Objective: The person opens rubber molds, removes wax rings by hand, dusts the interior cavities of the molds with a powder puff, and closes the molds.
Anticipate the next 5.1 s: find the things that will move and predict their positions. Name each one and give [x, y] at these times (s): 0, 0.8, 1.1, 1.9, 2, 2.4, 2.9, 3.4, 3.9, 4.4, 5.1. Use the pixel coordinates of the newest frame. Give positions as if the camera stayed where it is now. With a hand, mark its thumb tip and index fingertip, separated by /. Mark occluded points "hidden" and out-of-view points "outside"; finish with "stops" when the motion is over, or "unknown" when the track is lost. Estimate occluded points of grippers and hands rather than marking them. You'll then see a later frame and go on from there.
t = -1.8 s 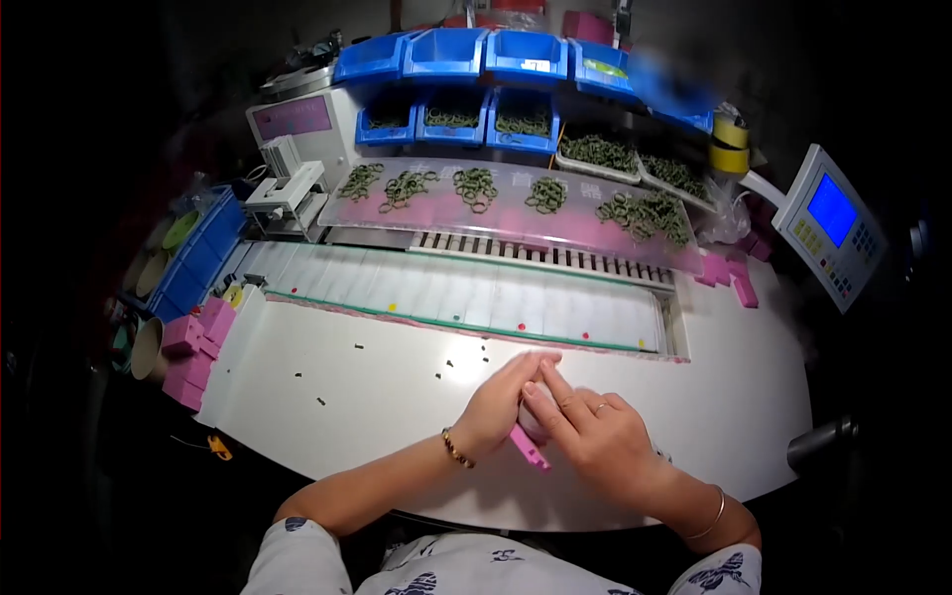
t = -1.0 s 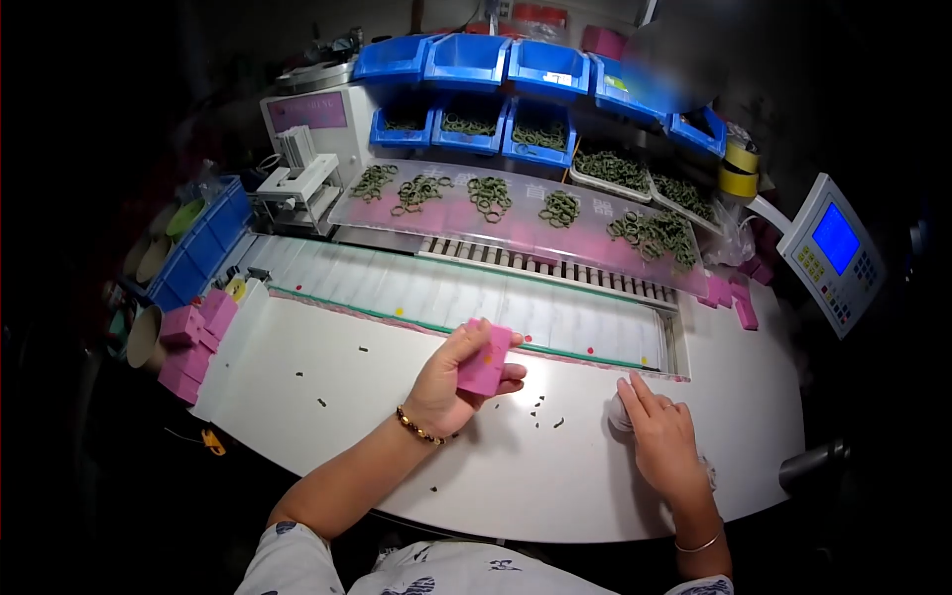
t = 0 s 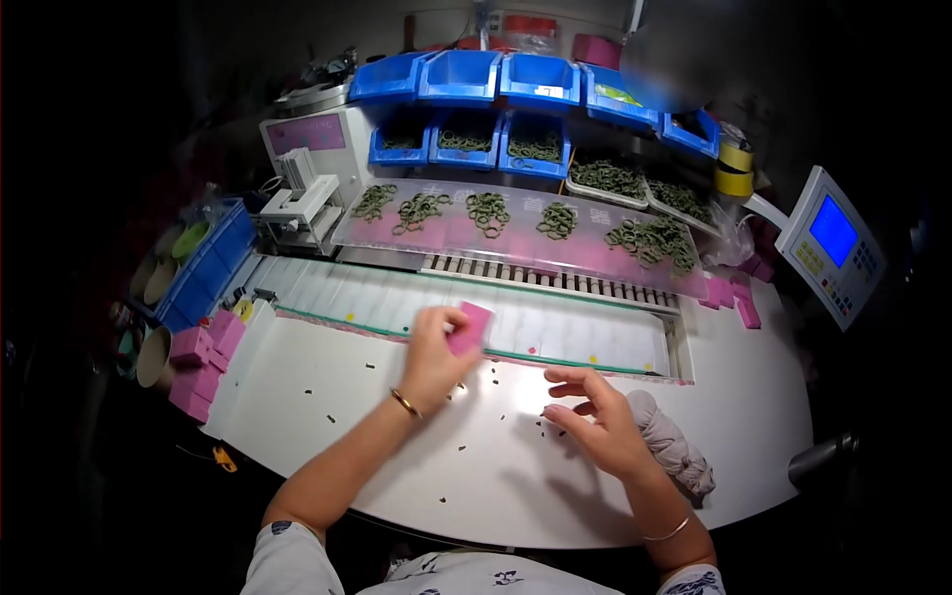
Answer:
pink rubber mold: [469, 327] [282, 270] stops
pink rubber mold: hidden [752, 314] [752, 314] [738, 310] [737, 311] [739, 331] [700, 377] [555, 397] [551, 377] [551, 386] [536, 384]
pink rubber mold: hidden hidden hidden hidden hidden [735, 328] [688, 385] [525, 396] [496, 403] stops
pink rubber mold: hidden hidden hidden hidden hidden hidden hidden [487, 399] [451, 391] stops
left hand: [471, 348]/[461, 322] [545, 338]/[545, 301] [668, 350]/[675, 314] [732, 313]/[729, 292] [733, 319]/[730, 298] [735, 360]/[735, 336] [672, 405]/[684, 365] [489, 424]/[496, 375] [537, 370]/[560, 364] [553, 426]/[571, 352] [523, 355]/[536, 339]
right hand: [549, 410]/[554, 376] [738, 362]/[757, 353] [747, 328]/[763, 322] [742, 285]/[737, 277] [739, 288]/[734, 281] [743, 317]/[746, 316] [689, 377]/[708, 359] [547, 428]/[550, 368] [549, 413]/[571, 342] [545, 414]/[565, 361] [538, 423]/[541, 402]

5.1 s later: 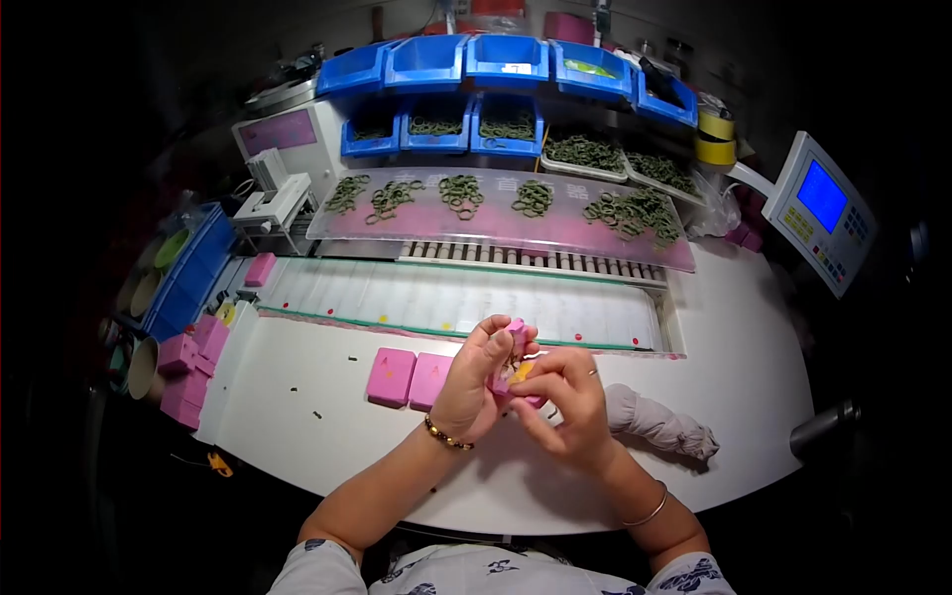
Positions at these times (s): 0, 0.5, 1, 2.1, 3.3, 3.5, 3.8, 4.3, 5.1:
gray cloth powder puff: [659, 424] [659, 424] [659, 424] [659, 424] [659, 424] [659, 424] [659, 424] [659, 424] [572, 412]
pink rubber mold: [516, 366] [497, 393] [492, 385] [524, 427] [519, 414] [511, 399] [553, 395] [527, 396] [533, 421]
green wax ring: [509, 364] [497, 389] [529, 379] [552, 376] [677, 197] hidden hidden hidden hidden
left hand: [500, 336]/[513, 319] [484, 331]/[496, 353] [473, 316]/[500, 347] [547, 383]/[545, 379] [527, 359]/[533, 358] [508, 341]/[517, 353] [532, 342]/[547, 373] [516, 335]/[547, 368] [519, 364]/[536, 362]
right hand: [521, 406]/[521, 385] [511, 409]/[510, 382] [538, 389]/[551, 378] [571, 382]/[573, 384] [674, 194]/[679, 205] [647, 282]/[646, 272] [558, 427]/[542, 408] [564, 449]/[539, 430] [597, 433]/[565, 396]

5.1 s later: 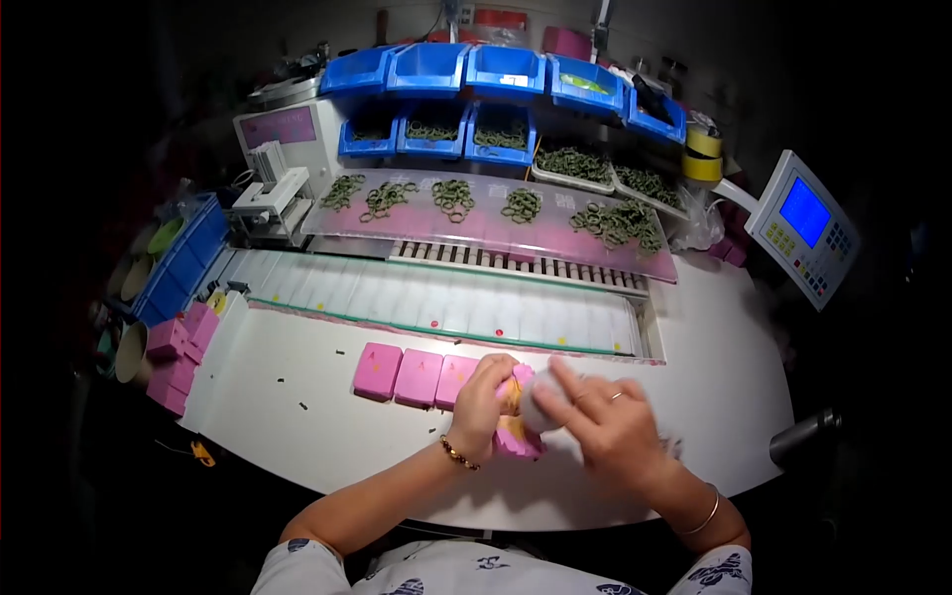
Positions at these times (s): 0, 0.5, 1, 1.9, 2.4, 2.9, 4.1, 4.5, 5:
gray cloth powder puff: [553, 408] [600, 400] [641, 414] stops
pink rubber mold: [516, 414] [484, 368] [497, 373] [377, 276] [288, 263] stops
pink rubber mold: [455, 381] [455, 381] [455, 381] [461, 388] [514, 346] [514, 342] [480, 376] [502, 407] [499, 400]
green wax ring: hidden hidden hidden hidden hidden [529, 341] [476, 378] [522, 348] [517, 352]
left hand: [503, 362]/[519, 360] [468, 327]/[497, 345] [512, 371]/[511, 362] [398, 289]/[378, 274] [523, 367]/[528, 314] [511, 372]/[502, 314] [452, 317]/[467, 331] [518, 348]/[519, 346] [512, 358]/[513, 356]
right hand: [577, 426]/[547, 389] [595, 411]/[575, 384] [521, 388]/[524, 358] [462, 419]/[464, 350] [509, 390]/[528, 310] [545, 343]/[548, 306] [490, 386]/[490, 377] [529, 354]/[529, 344] [533, 356]/[533, 361]

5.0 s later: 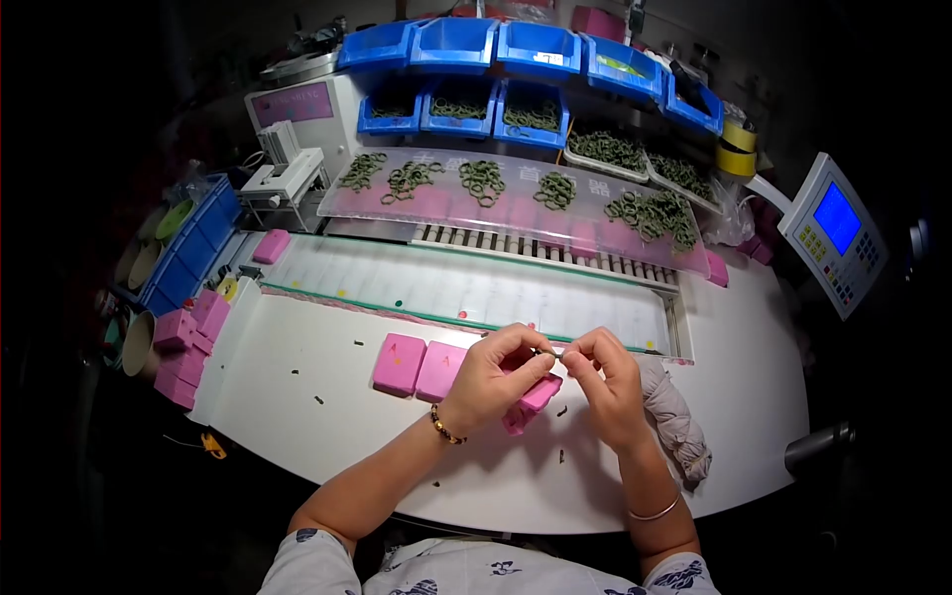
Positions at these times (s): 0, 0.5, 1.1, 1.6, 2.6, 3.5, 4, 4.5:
gray cloth powder puff: [674, 421] [674, 421] [674, 421] [670, 405] [603, 431] [651, 421] stops
pink rubber mold: [531, 403] [538, 404] [535, 401] [524, 365] [550, 417] [546, 390] [506, 418] [390, 274]
green wax ring: [552, 353] [565, 355] [700, 217] hidden hidden hidden hidden hidden
left hand: [547, 359]/[548, 356] [556, 372]/[556, 350] [543, 349]/[543, 339] [502, 307]/[522, 328] [526, 347]/[541, 346] [534, 375]/[528, 357] [490, 406]/[516, 373] [399, 267]/[383, 264]
right hand: [570, 357]/[568, 363] [583, 356]/[591, 356] [700, 213]/[704, 226] [649, 414]/[653, 358] [586, 432]/[577, 383] [546, 398]/[552, 370] [542, 411]/[539, 378] [463, 379]/[470, 322]

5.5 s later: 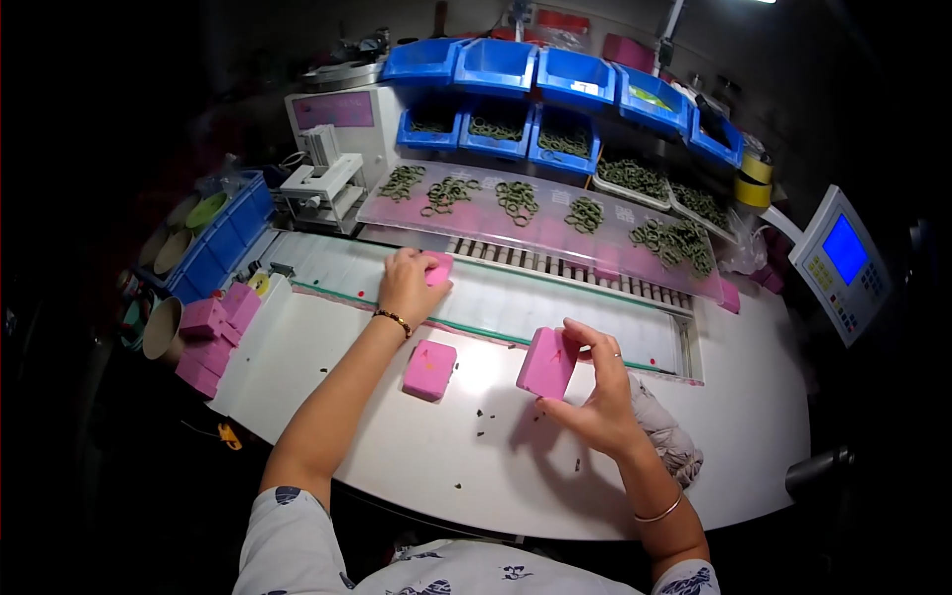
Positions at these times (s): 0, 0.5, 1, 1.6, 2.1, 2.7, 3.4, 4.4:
pink rubber mold: [436, 269] [409, 258] stops
pink rubber mold: [547, 363] [577, 363] [585, 372] [583, 359] [555, 365] [535, 387] [545, 412] [555, 401]
green wax ring: hidden hidden hidden [570, 365] [551, 360] [535, 375] [590, 353] [575, 368]
left hand: [449, 285]/[436, 263] [585, 391]/[588, 338] [581, 424]/[593, 341] [581, 403]/[572, 336] [528, 333]/[553, 318] [535, 327]/[541, 359] [552, 340]/[569, 357] [570, 376]/[576, 366]
right hand: [546, 400]/[568, 325] [562, 410]/[596, 334] [561, 405]/[586, 349] [593, 373]/[603, 323] [543, 407]/[560, 390] [539, 403]/[553, 375] [595, 368]/[610, 367] [600, 365]/[591, 381]

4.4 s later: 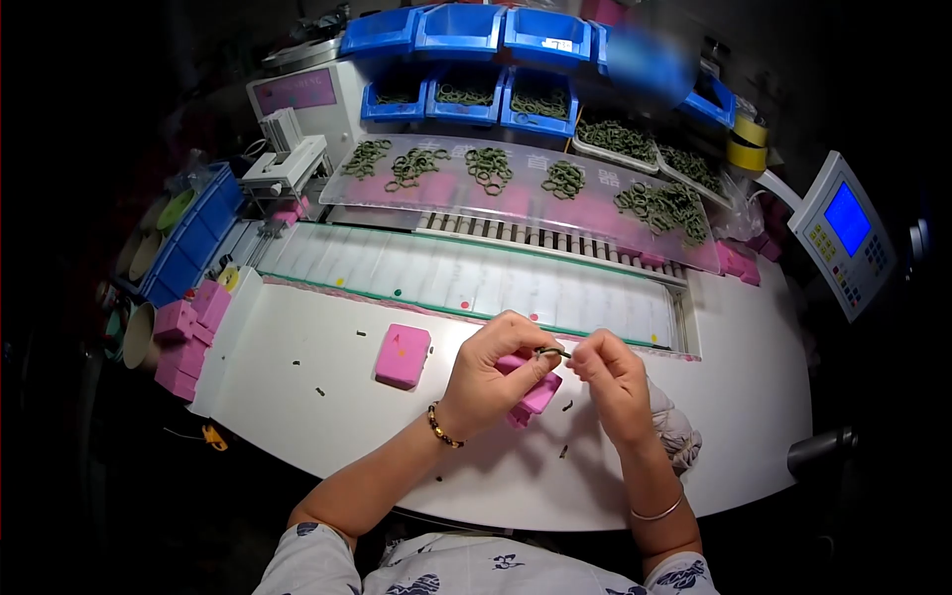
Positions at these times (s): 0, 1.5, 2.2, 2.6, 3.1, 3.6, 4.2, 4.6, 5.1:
gray cloth powder puff: [671, 428] [671, 428] [671, 428] [671, 428] [671, 428] [671, 428] [671, 428] [671, 428] [617, 384]
pink rubber mold: [531, 391] [534, 412] [541, 437] [544, 444] [543, 445] [544, 442] [543, 444] [542, 438] [537, 432]
green wax ring: [555, 353] [599, 364] [579, 403] [584, 409] [579, 410] [576, 413] [575, 412] [595, 396] hidden
left hand: [549, 362]/[555, 351] [555, 369]/[561, 352] [571, 400]/[572, 393] [575, 414]/[576, 405] [573, 413]/[572, 405] [570, 411]/[573, 404] [565, 410]/[570, 404] [562, 394]/[563, 386] [558, 390]/[556, 386]
right hand: [583, 348]/[574, 366] [617, 370]/[613, 372] [591, 409]/[592, 410] [587, 417]/[589, 405] [579, 419]/[585, 410] [580, 418]/[582, 412] [583, 413]/[580, 412] [603, 399]/[598, 391] [629, 382]/[625, 359]

